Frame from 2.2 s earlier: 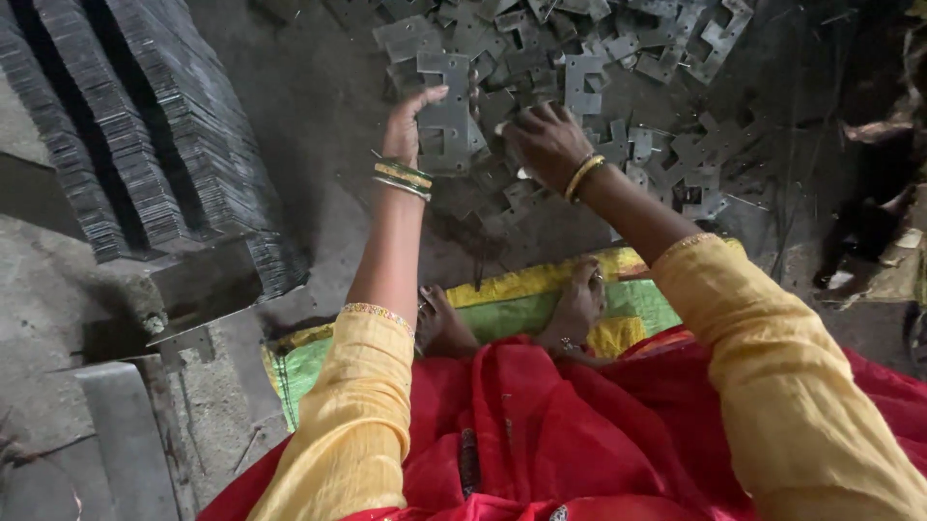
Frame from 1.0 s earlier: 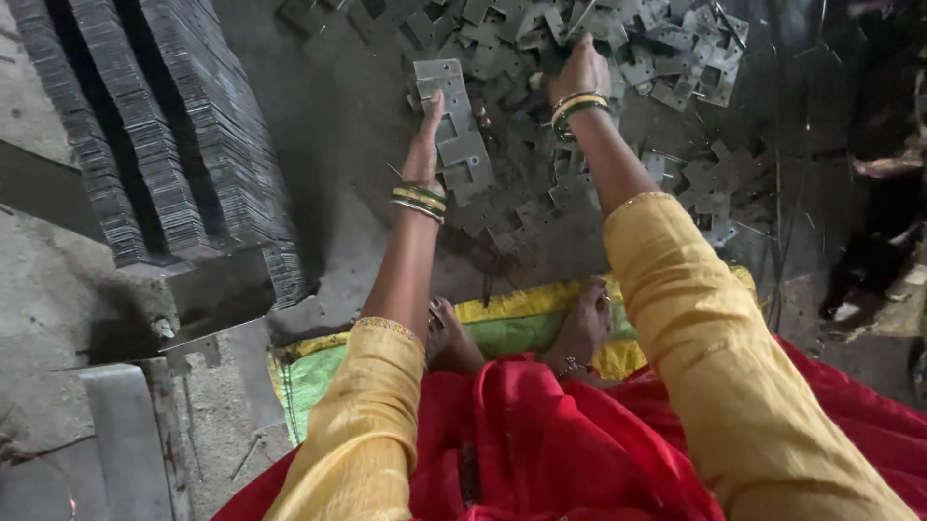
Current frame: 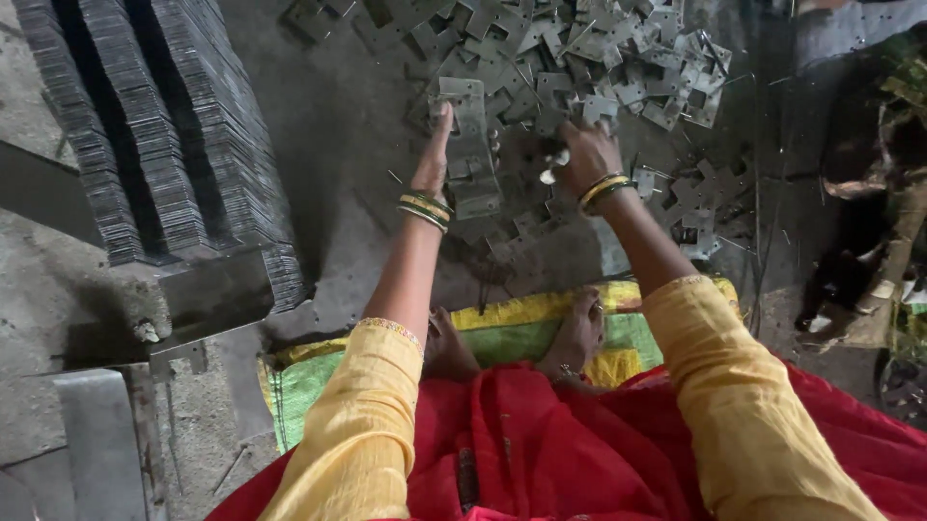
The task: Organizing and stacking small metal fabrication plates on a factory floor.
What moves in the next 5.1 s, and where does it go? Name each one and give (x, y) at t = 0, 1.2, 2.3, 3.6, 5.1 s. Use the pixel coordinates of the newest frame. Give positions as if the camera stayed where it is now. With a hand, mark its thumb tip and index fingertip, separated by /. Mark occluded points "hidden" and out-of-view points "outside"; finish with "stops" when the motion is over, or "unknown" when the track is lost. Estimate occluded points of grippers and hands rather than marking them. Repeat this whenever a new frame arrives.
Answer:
bunch of notched metal plates: (468, 145) (448, 141) (467, 147) (462, 162) (454, 151)
left hand: (440, 110)/(468, 109) (393, 114)/(398, 104) (444, 118)/(476, 128) (437, 129)/(449, 116) (399, 116)/(441, 109)
right hand: (568, 154)/(568, 133) (515, 169)/(536, 143) (592, 94)/(581, 71) (535, 188)/(548, 155) (519, 129)/(538, 90)

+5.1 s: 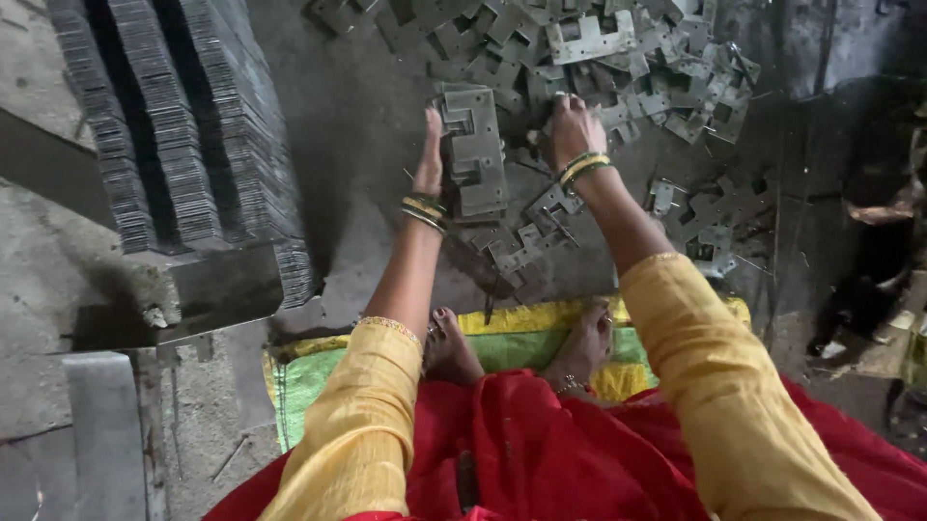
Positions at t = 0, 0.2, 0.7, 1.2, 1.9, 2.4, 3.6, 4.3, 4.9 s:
bunch of notched metal plates: (472, 152) (467, 150) (466, 145) (445, 139) (461, 149) (445, 145) (428, 154) (414, 155) (424, 162)
left hand: (420, 114)/(462, 109) (430, 116)/(468, 115) (418, 118)/(461, 117) (405, 117)/(457, 113) (423, 123)/(461, 123) (428, 118)/(448, 122) (380, 122)/(437, 118) (373, 136)/(419, 136) (384, 128)/(415, 119)
right hand: (539, 134)/(560, 95) (556, 136)/(566, 112) (539, 128)/(539, 90) (538, 141)/(547, 110) (551, 119)/(554, 93) (555, 190)/(562, 164) (545, 134)/(555, 95) (501, 141)/(485, 127) (521, 137)/(521, 117)

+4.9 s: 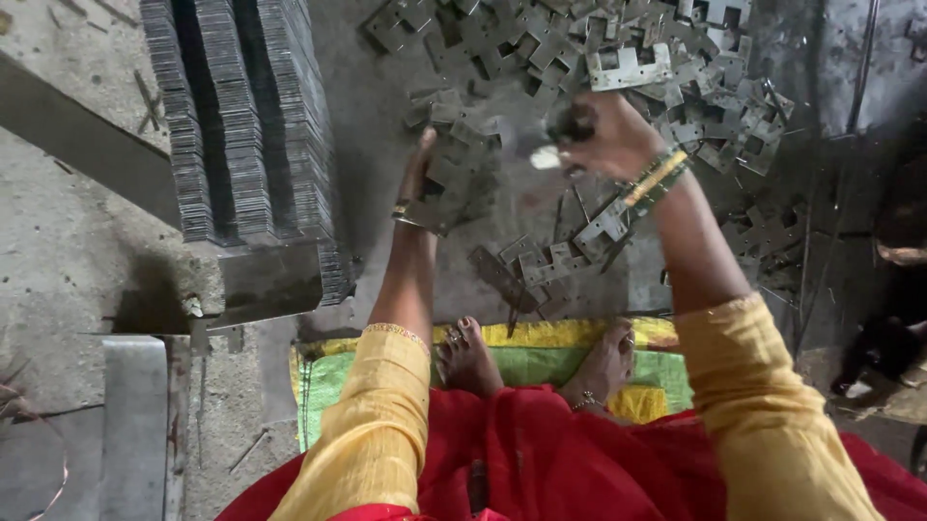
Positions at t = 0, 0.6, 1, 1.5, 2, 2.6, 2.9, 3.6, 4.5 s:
bunch of notched metal plates: (459, 166) (451, 159) (459, 160) (455, 150) (466, 157) (474, 158) (502, 129) (509, 162) (511, 169)
left hand: (425, 131)/(454, 125) (411, 135)/(445, 126) (416, 132)/(450, 122) (415, 127)/(453, 120) (435, 124)/(465, 122) (447, 122)/(488, 125) (504, 133)/(508, 110) (453, 117)/(466, 117) (500, 199)/(476, 121)
right hand: (557, 148)/(558, 129) (552, 168)/(556, 148) (520, 132)/(527, 106) (537, 189)/(565, 145) (533, 175)/(558, 152) (526, 178)/(516, 148) (521, 178)/(550, 106) (515, 196)/(558, 128) (518, 207)/(533, 149)

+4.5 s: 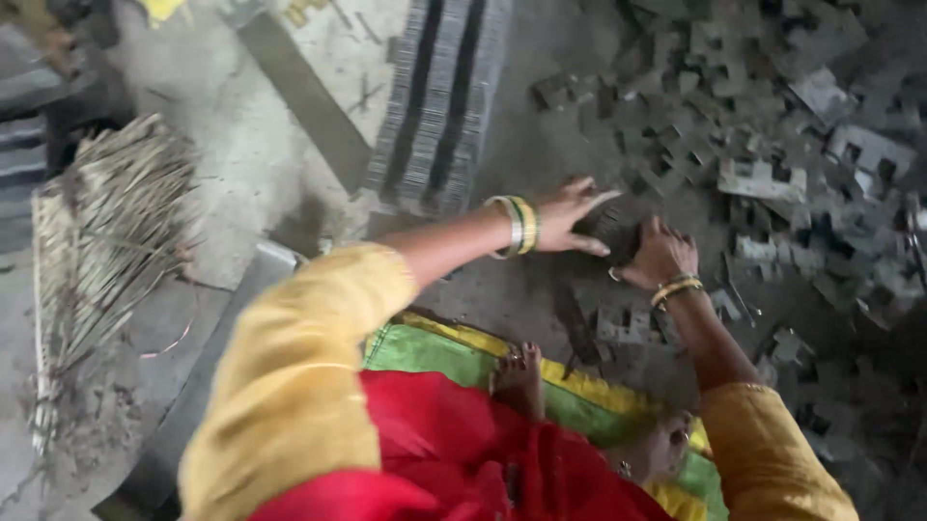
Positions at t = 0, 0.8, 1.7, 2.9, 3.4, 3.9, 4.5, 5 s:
bunch of notched metal plates: (620, 234) (418, 207) hidden hidden hidden hidden hidden hidden
E-shaped metal plate: hidden hidden hidden hidden hidden hidden (755, 232) (699, 282)
left hand: (607, 244)/(610, 178) (338, 191)/(351, 176) (399, 192)/(401, 179) (634, 157)/(643, 118) (642, 164)/(639, 123) (648, 169)/(640, 159) (747, 222)/(761, 221) (699, 286)/(715, 289)
right hand: (614, 269)/(646, 225) (437, 251)/(464, 182) (470, 266)/(493, 221) (774, 241)/(784, 218) outside (823, 250)/(827, 249) (794, 231)/(787, 210) (863, 238)/(866, 226)

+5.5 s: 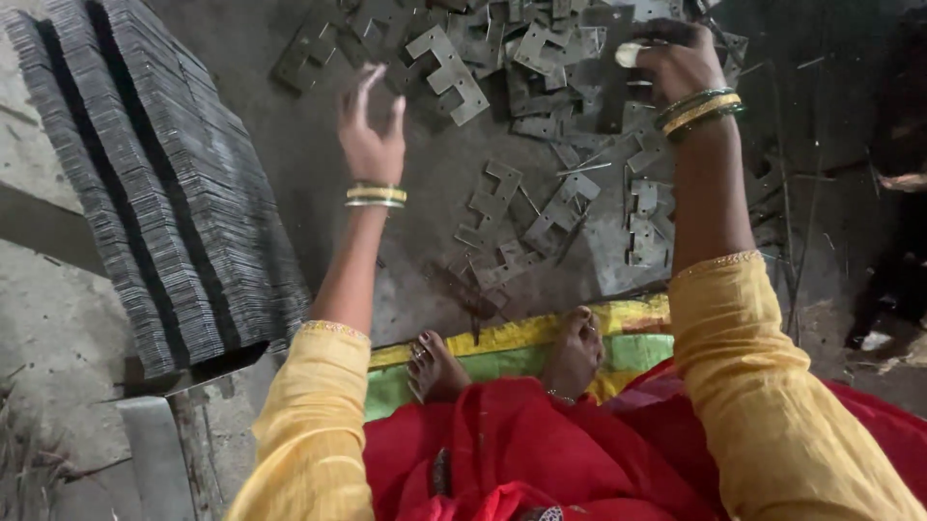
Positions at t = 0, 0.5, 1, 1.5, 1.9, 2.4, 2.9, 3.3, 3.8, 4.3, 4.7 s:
bunch of notched metal plates: hidden (444, 143) (459, 157) (472, 164) (485, 145) (490, 154) (496, 155) (495, 153) (489, 149) (473, 156) (461, 143)
left hand: (407, 100)/(386, 65) (405, 92)/(418, 91) (420, 99)/(446, 105) (445, 101)/(478, 122) (465, 99)/(497, 109) (469, 103)/(501, 102) (479, 109)/(492, 94) (475, 101)/(514, 122) (461, 105)/(499, 111) (440, 110)/(475, 113) (424, 111)/(451, 107)
right hand: (633, 51)/(640, 24) (567, 58)/(577, 36) (594, 128)/(584, 98) (565, 79)/(561, 37) (604, 99)/(585, 78) (605, 99)/(607, 86) (628, 121)/(598, 108) (584, 120)/(580, 96) (583, 101)/(572, 80) (588, 80)/(572, 52) (543, 89)/(567, 65)

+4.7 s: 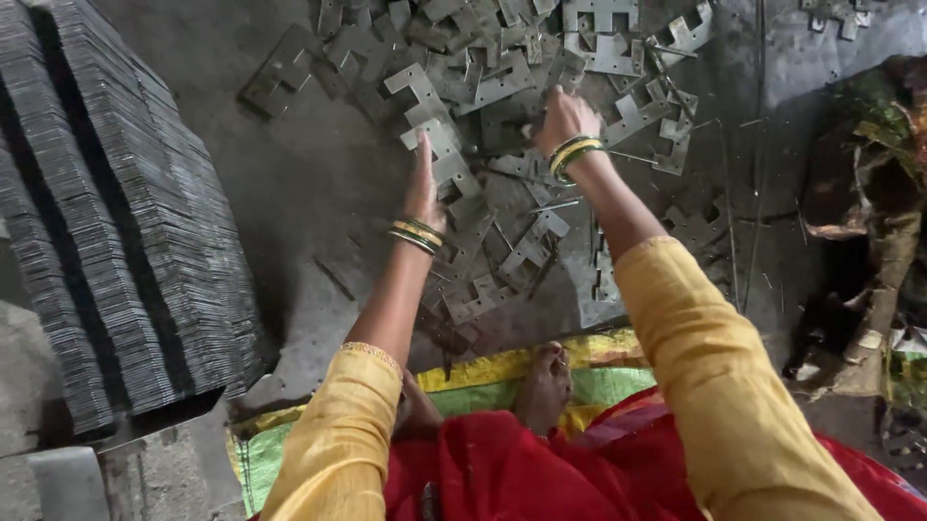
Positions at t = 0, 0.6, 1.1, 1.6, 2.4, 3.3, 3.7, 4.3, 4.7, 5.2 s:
bunch of notched metal plates: (446, 171) (432, 166) (428, 164) (421, 171) (402, 166) (433, 181) (452, 186) (462, 186) (467, 193) (467, 197)
left hand: (413, 138)/(436, 135) (385, 132)/(428, 125) (387, 141)/(417, 135) (383, 144)/(410, 139) (362, 135)/(404, 134) (403, 156)/(416, 145) (445, 157)/(448, 152) (446, 151)/(462, 150) (422, 146)/(465, 148) (430, 148)/(475, 151)
right hand: (526, 126)/(548, 105) (575, 197)/(570, 178) (497, 141)/(509, 132) (505, 149)/(512, 137) (475, 138)/(489, 102) (530, 152)/(529, 118) (563, 87)/(578, 71) (558, 113)/(579, 87) (551, 121)/(555, 111) (591, 110)/(615, 95)

